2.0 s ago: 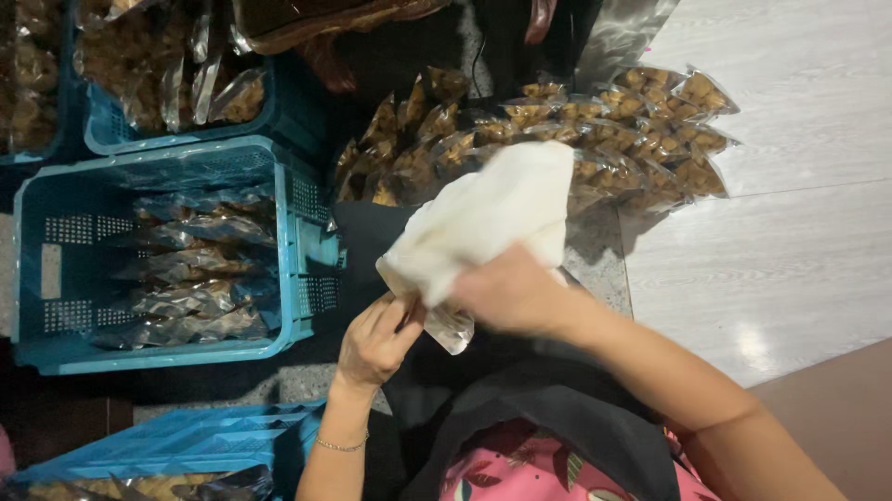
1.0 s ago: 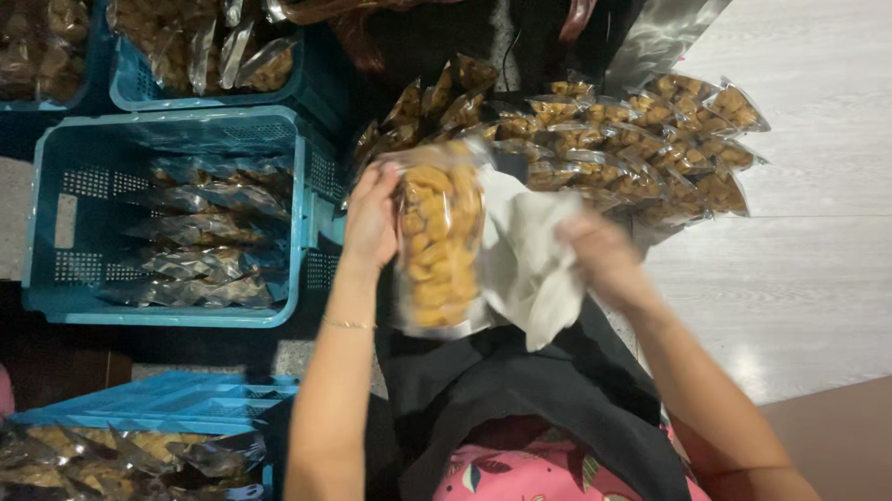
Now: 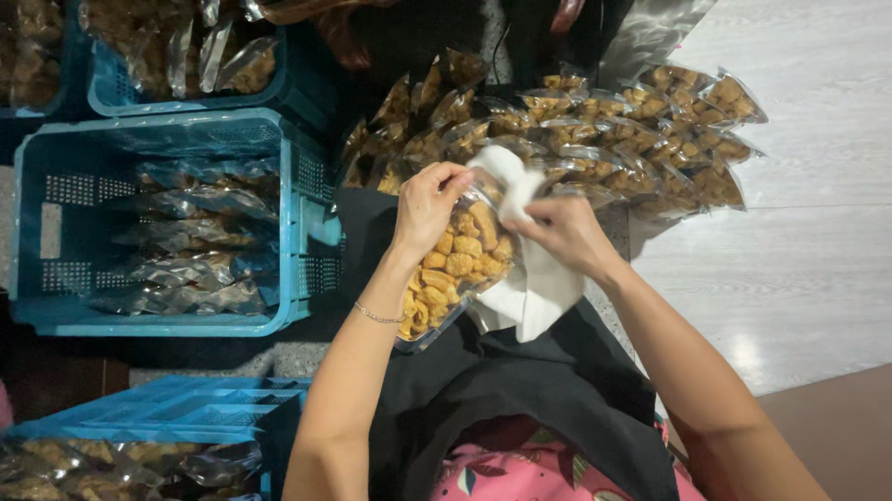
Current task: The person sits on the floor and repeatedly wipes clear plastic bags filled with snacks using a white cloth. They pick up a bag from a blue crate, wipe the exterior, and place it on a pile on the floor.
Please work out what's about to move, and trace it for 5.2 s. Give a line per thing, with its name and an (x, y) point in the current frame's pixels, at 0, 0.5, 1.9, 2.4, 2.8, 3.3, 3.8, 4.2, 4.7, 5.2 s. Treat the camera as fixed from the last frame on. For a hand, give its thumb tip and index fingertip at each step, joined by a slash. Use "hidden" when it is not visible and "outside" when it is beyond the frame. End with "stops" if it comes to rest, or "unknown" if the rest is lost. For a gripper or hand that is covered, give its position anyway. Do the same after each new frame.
white cloth: (530, 264) (572, 256) (525, 281) (534, 272) (544, 289) (544, 281) stops
clear bag of snacks: (454, 262) (466, 261) (452, 278) (456, 277) (463, 275) (459, 293) (462, 296) (637, 186) (663, 224) (625, 213)
left hand: (468, 177)/(465, 173) (504, 192)/(491, 185) (459, 184)/(459, 184) (466, 182)/(462, 187) (469, 185)/(465, 188) (451, 215)/(452, 206) (437, 222)/(450, 206) (564, 168)/(619, 134) (639, 214)/(656, 204) (613, 178)/(639, 161)
right hand: (510, 224)/(517, 218) (622, 215)/(603, 203) (486, 208)/(492, 188) (495, 220)/(495, 210) (535, 247)/(542, 226) (514, 239)/(509, 230) (507, 240)/(498, 231) (711, 189)/(682, 154) (689, 229)/(684, 211) (667, 231)/(656, 203)

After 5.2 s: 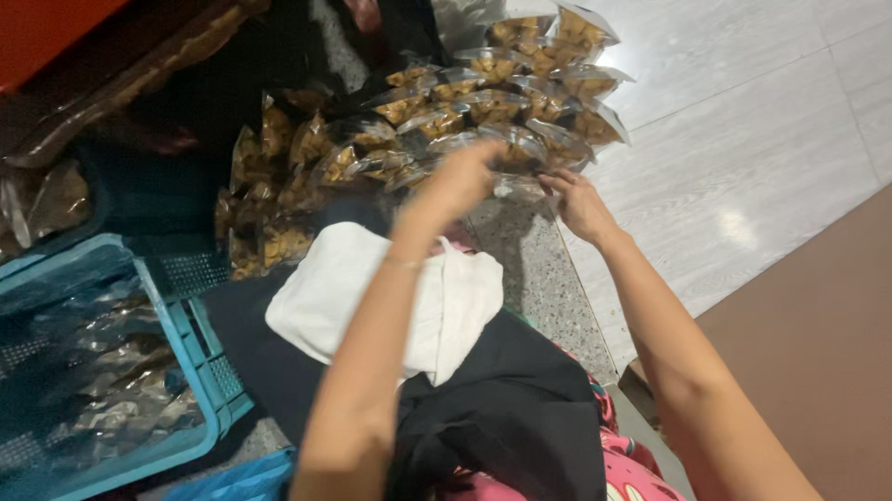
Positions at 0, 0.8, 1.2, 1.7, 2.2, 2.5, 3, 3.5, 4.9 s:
white cloth: (376, 299) (376, 299) (375, 321) (380, 325) (338, 327) (400, 325) (334, 325) (384, 370) (397, 310)
clear bag of snacks: hidden (122, 318) (108, 340) (6, 399) (340, 406) (326, 331) (348, 405) (316, 314) (317, 364)
left hand: (479, 176)/(499, 148) (138, 351)/(152, 361) (137, 315)/(134, 326) (15, 480)/(12, 463) (311, 361)/(311, 344) (302, 359)/(306, 363) (304, 365)/(298, 344) (298, 393)/(295, 394) (283, 415)/(286, 394)
right hand: (563, 199)/(542, 175) (444, 253)/(430, 242) (482, 202)/(481, 213) (594, 188)/(564, 168) (332, 360)/(292, 334) (446, 190)/(444, 184) (303, 377)/(275, 340) (569, 168)/(514, 148) (369, 243)/(382, 240)

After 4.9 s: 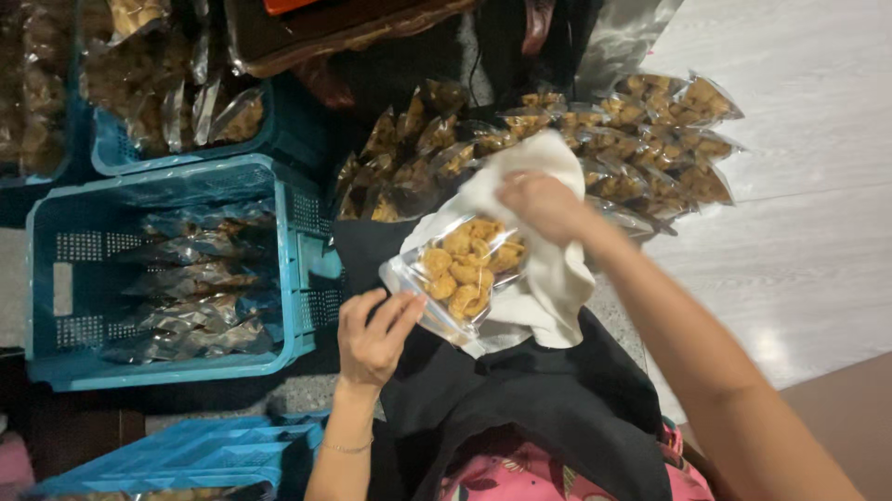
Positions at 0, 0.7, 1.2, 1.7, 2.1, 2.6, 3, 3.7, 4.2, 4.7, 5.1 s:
white cloth: (541, 244) (541, 234) (506, 284) (511, 283) (547, 267) (552, 261) (514, 299) (512, 298) (519, 288) (525, 286) (527, 260)
clear bag of snacks: (460, 271) (445, 273) (438, 299) (430, 285) (451, 269) (452, 270) (446, 279) (443, 275) (445, 263) (450, 263) (619, 189)
left hand: (406, 315)/(415, 297) (415, 215)/(428, 208) (455, 218)/(457, 206) (445, 195)/(446, 184) (479, 204)/(468, 190) (492, 205)/(489, 197) (489, 208)/(485, 186) (460, 188)/(461, 183) (460, 183)/(460, 182) (463, 186)/(465, 183) (643, 146)/(655, 135)
right hand: (499, 203)/(504, 207) (567, 188)/(543, 188) (485, 241)/(491, 232) (482, 221)/(487, 213) (625, 240)/(604, 230) (623, 188)/(573, 180) (499, 233)/(503, 200) (480, 213)/(480, 201) (509, 245)/(502, 227) (555, 286)/(566, 274) (702, 191)/(681, 154)

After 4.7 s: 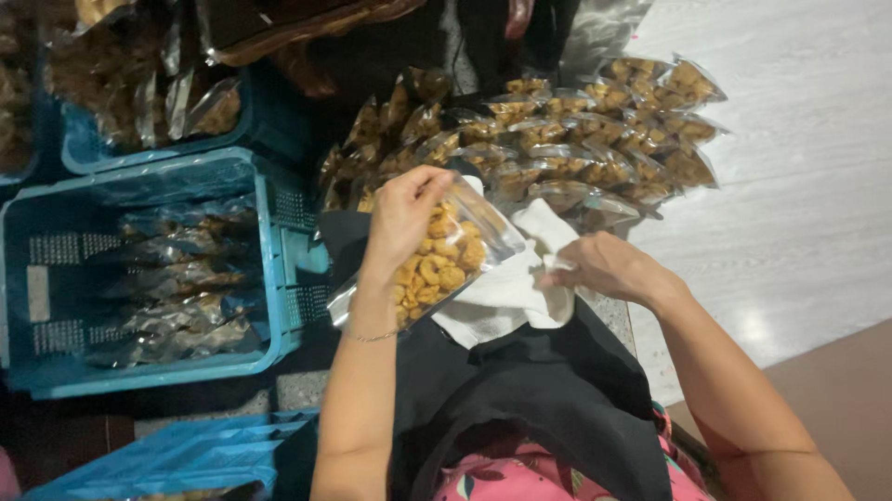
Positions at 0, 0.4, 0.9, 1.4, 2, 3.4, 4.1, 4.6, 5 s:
white cloth: (513, 278) (514, 251) (514, 251) (514, 251) (514, 251) (536, 263) (457, 228) (439, 224) (503, 249)
clear bag of snacks: (438, 257) (603, 177) (698, 244) (654, 201) (671, 226) stops
clear bag of snacks: hidden hidden hidden hidden hidden (214, 275) (413, 286) (439, 339) (435, 261)
left hand: (448, 179)/(449, 176) (626, 132)/(638, 121) (655, 204)/(667, 181) (634, 206)/(644, 180) (179, 274)/(168, 268) (186, 344)/(197, 346) (395, 289)/(405, 292) (395, 284)/(403, 263) (398, 282)/(405, 290)
right hand: (543, 277)/(554, 265) (685, 177)/(663, 141) (740, 243)/(733, 225) (681, 211)/(697, 184) (356, 198)/(337, 186) (649, 195)/(627, 181) (429, 247)/(423, 216) (423, 314)/(400, 281) (517, 173)/(507, 196)

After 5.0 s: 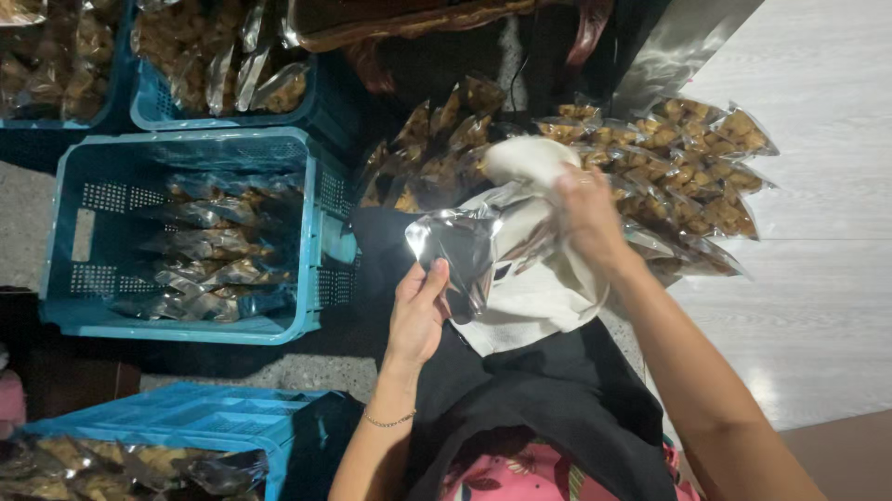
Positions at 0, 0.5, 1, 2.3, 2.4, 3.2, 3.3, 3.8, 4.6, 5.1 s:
white cloth: (541, 250) (515, 233) (509, 233) (549, 246) (563, 252) (553, 286) (533, 299) (565, 242) (535, 277) (533, 280)
clear bag of snacks: (477, 250) (451, 283) (453, 293) (471, 260) (491, 252) (499, 251) (495, 251) (453, 264) (465, 265) (471, 264)
left hand: (438, 264)/(445, 274) (436, 257)/(448, 253) (432, 265)/(447, 263) (432, 323)/(444, 300) (432, 318)/(443, 297) (415, 284)/(426, 268) (387, 284)/(378, 249) (426, 185)/(439, 179) (470, 194)/(472, 179) (485, 195)/(484, 179)
right hand: (567, 179)/(552, 200) (494, 303)/(483, 269) (472, 282)/(456, 247) (531, 204)/(536, 204) (595, 165)/(589, 184) (558, 174)/(559, 199) (566, 188)/(561, 205) (590, 201)/(580, 211) (505, 200)/(507, 198) (508, 189)/(509, 188)

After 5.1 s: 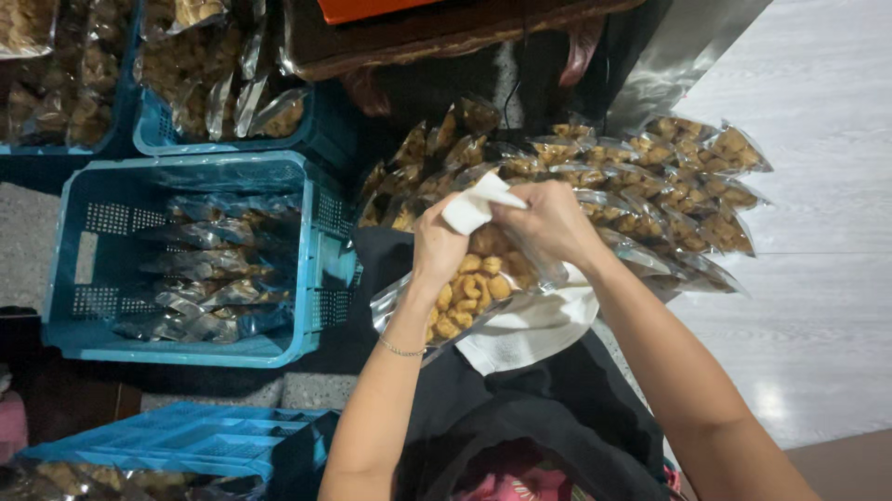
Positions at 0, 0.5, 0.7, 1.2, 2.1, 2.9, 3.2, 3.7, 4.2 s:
white cloth: (527, 303) (603, 267) (588, 283) (545, 294) (540, 304) (543, 302) (589, 286) stops
clear bag of snacks: (467, 285) (467, 279) (475, 277) (469, 284) (471, 292) (469, 276) (634, 228) (881, 204) (741, 231)
left hand: (480, 217)/(479, 202) (509, 212)/(489, 204) (529, 214)/(513, 209) (519, 227)/(518, 211) (504, 207)/(505, 205) (492, 202)/(493, 201) (640, 189)/(664, 174) (835, 196)/(868, 172) (541, 136)/(545, 122)
right hand: (502, 212)/(504, 211) (701, 225)/(668, 212) (691, 217)/(651, 207) (529, 257)/(532, 222) (506, 231)/(511, 225) (576, 301)/(602, 285) (676, 251)/(664, 199) outside (776, 237)/(777, 229)

